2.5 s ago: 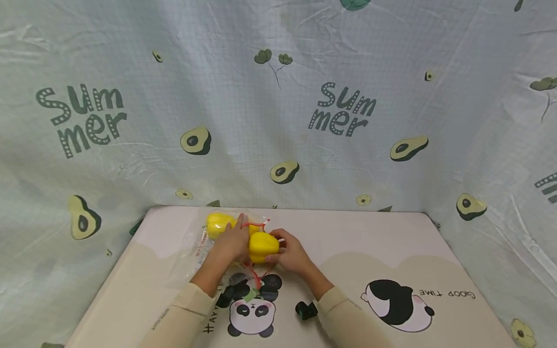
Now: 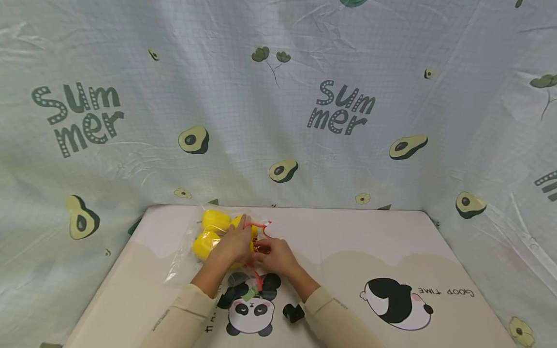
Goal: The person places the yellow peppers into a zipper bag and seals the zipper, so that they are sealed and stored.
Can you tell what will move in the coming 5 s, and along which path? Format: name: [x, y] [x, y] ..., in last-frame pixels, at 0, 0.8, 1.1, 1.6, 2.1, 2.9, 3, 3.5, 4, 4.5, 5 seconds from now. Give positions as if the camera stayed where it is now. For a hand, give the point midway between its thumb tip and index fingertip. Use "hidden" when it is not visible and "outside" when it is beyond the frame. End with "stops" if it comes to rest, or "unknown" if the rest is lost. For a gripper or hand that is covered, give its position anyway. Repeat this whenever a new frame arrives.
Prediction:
left hand: [249, 241] [253, 240] [261, 241] [266, 215] [269, 205] [267, 207] [266, 206] [266, 205] stops
right hand: [248, 251] [248, 248] [268, 232] [274, 216] [269, 217] stops

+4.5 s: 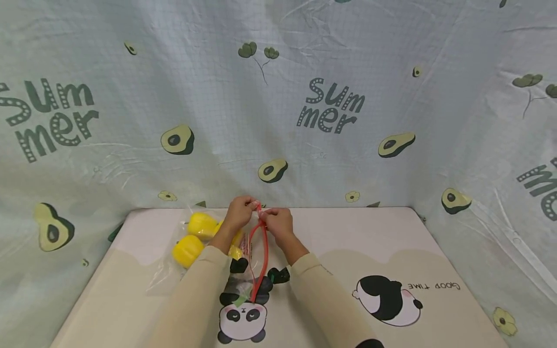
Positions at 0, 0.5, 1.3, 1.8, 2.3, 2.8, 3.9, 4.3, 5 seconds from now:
left hand: [254, 204] [253, 204] [253, 203] [253, 203] [252, 202] [251, 202] [249, 197] [247, 196] [245, 195]
right hand: [257, 214] [257, 215] [258, 220] [258, 223] [258, 225] [257, 227] [257, 231] [258, 233] [259, 239]

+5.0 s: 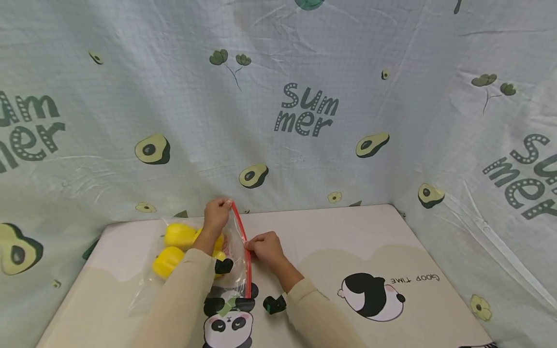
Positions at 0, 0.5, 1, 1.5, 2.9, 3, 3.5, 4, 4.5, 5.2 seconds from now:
right hand: [243, 246] [244, 250] [241, 250] [241, 250] [241, 260] [241, 260] [242, 265] [243, 269] [245, 273] [247, 278]

